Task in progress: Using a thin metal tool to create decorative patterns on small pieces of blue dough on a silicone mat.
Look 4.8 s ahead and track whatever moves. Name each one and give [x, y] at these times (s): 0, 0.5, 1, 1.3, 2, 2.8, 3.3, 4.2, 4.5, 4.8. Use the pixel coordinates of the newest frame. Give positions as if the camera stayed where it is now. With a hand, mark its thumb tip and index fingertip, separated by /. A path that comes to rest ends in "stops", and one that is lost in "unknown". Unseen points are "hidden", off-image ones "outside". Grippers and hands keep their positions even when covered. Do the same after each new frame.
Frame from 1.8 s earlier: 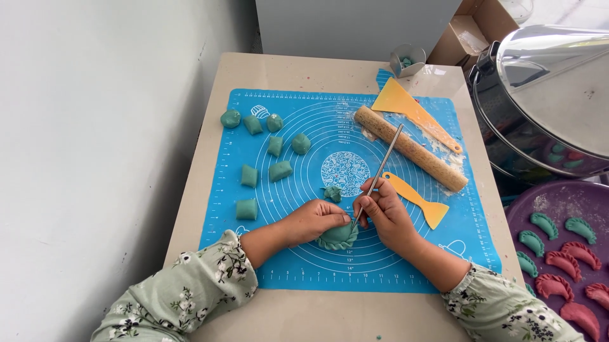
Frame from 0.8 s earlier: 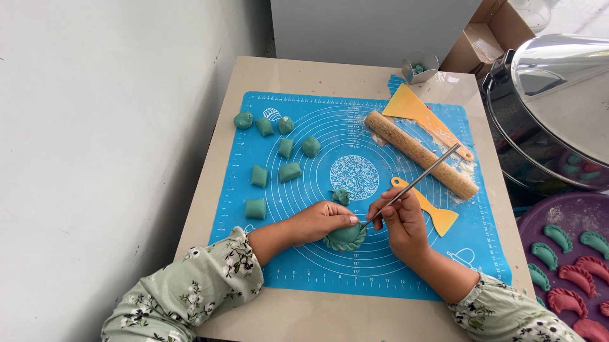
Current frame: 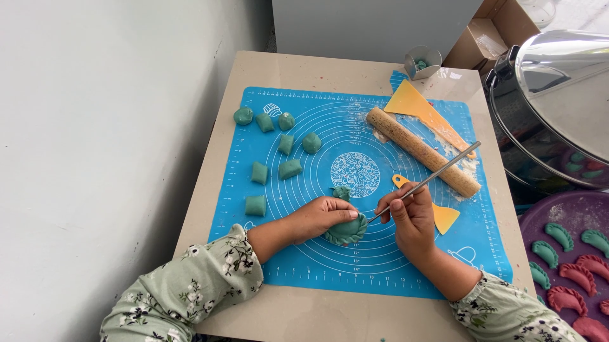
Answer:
blue-green crimped dough dumpling: [346, 231] [346, 231] [345, 231] [346, 231] [345, 231] [345, 231] [345, 232] [348, 243] [352, 239] [355, 238]
left hand: [353, 212]/[361, 216] [355, 211]/[363, 217] [354, 210]/[362, 217] [352, 210]/[360, 217] [353, 211]/[362, 216] [354, 213]/[362, 219] [354, 215]/[362, 219] [361, 225]/[369, 228] [357, 243]/[370, 229] [359, 245]/[374, 228]

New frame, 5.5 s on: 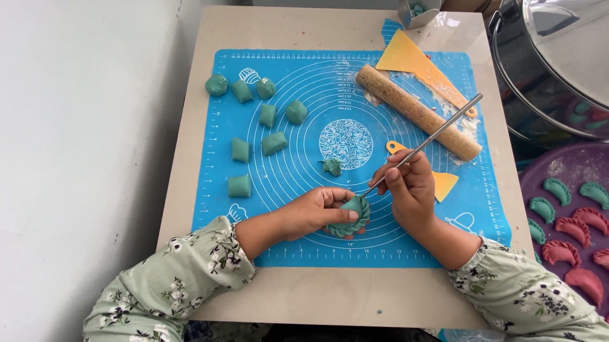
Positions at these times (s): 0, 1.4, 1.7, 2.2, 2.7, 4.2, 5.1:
blue-green crimped dough dumpling: [349, 217] [347, 214] [347, 213] [344, 207] [346, 206] [344, 209] [342, 200]
thin metal stick: [422, 146] [394, 141] [413, 145] [425, 146] [423, 146] [405, 143] [423, 146]
left hand: [357, 218]/[368, 208] [356, 212]/[368, 206] [354, 210]/[368, 205] [352, 206]/[366, 196] [353, 206]/[366, 195] [351, 209]/[365, 199] [348, 196]/[361, 186]
right hand: [392, 169]/[390, 162] [375, 170]/[369, 161] [387, 171]/[383, 161] [399, 167]/[396, 161] [393, 168]/[393, 161] [376, 171]/[374, 161] [393, 165]/[394, 156]

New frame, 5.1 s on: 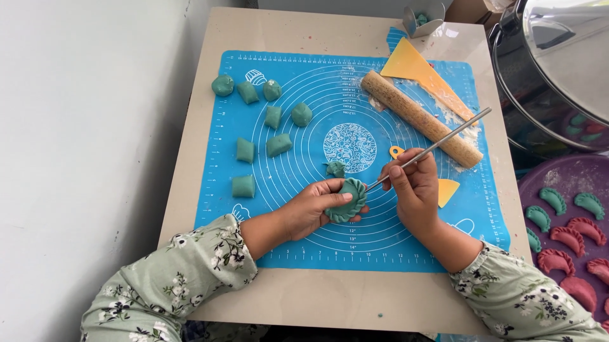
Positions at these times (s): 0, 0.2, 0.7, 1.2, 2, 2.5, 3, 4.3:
thin metal stick: [427, 150] [425, 151] [417, 152] [421, 159] [419, 157] [424, 163] [430, 167] [433, 163]
left hand: [352, 197]/[365, 188] [351, 198]/[364, 189] [351, 196]/[364, 187] [351, 195]/[364, 186] [349, 192]/[361, 179] [349, 192]/[360, 178] [345, 182]/[359, 176] [353, 196]/[360, 178]
right hand: [397, 168]/[398, 159] [395, 168]/[398, 160] [385, 172]/[389, 164] [382, 179]/[388, 169] [380, 174]/[388, 170] [380, 178]/[387, 172] [385, 181]/[394, 176] [393, 174]/[400, 172]

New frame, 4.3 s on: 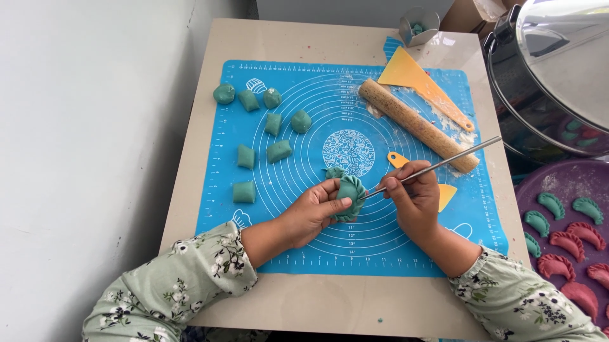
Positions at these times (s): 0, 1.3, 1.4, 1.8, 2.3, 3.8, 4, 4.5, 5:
blue-green crimped dough dumpling: [348, 198] [344, 197] [344, 198] [348, 199] [343, 193] [338, 190] stops
thin metal stick: [429, 168] [408, 162] [409, 162] [419, 161] [413, 162] [423, 168] [425, 169] [423, 169] [421, 169]
left hand: [352, 201]/[358, 183] [347, 193]/[355, 187] [347, 193]/[355, 187] [349, 195]/[357, 187] [345, 190]/[352, 176] [348, 196]/[348, 176] stops
right hand: [390, 179]/[398, 177] [375, 179]/[380, 176] [375, 179]/[380, 176] [383, 177]/[387, 174] [377, 179]/[383, 175] [381, 182]/[389, 178] [381, 180]/[391, 177] stops

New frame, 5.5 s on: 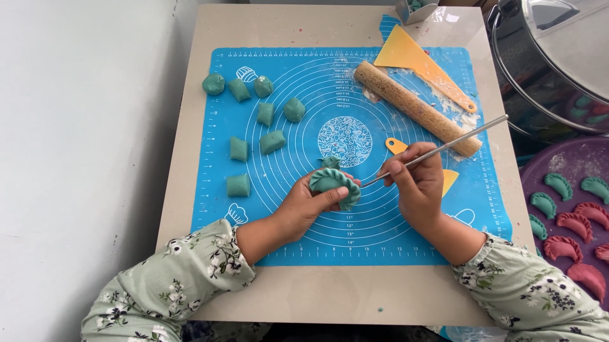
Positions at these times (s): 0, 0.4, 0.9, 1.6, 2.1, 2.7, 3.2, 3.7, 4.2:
blue-green crimped dough dumpling: [335, 186] [332, 177] [334, 176] [344, 190] [347, 201] stops
thin metal stick: [434, 152] [418, 148] [417, 150] [430, 153] [419, 149] [414, 145] [413, 150] [416, 149] [420, 151]
left hand: [347, 190]/[351, 173] [341, 186]/[339, 160] [342, 186]/[343, 162] [348, 195]/[360, 180] [346, 205]/[359, 188] [346, 202]/[359, 182] [352, 213]/[365, 189] stops
right hand: [395, 164]/[403, 158] [383, 163]/[391, 156] [379, 165]/[388, 159] [388, 169]/[396, 162] [384, 169]/[389, 157] [381, 168]/[385, 153] [378, 172]/[384, 158] [381, 171]/[386, 157] [385, 170]/[390, 158]

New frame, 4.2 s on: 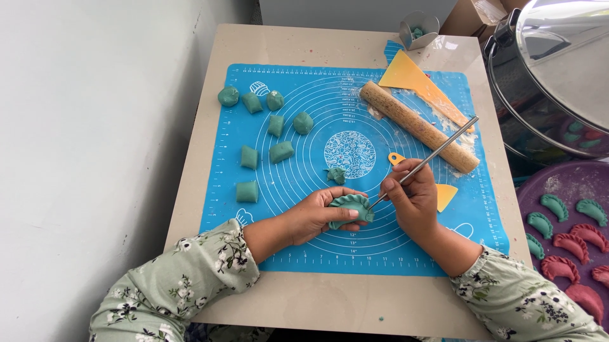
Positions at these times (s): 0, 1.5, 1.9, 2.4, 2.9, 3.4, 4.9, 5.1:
blue-green crimped dough dumpling: [351, 209] [348, 203] [347, 202] [346, 203] [346, 200] [343, 191] [356, 221] [358, 223]
thin metal stick: [422, 163] [425, 161] [422, 162] [412, 160] [426, 161] [366, 151] [355, 165] [355, 165]
left hand: [356, 216]/[367, 197] [354, 205]/[364, 189] [353, 204]/[363, 186] [354, 205]/[363, 189] [353, 205]/[361, 184] [342, 205]/[350, 174] [348, 230]/[351, 183] [349, 231]/[352, 182]
right hand: [389, 180]/[394, 169] [392, 177]/[397, 171] [389, 176]/[396, 171] [382, 179]/[387, 173] [395, 174]/[399, 171] [373, 183]/[368, 162] [362, 229]/[360, 197] [358, 233]/[355, 194]

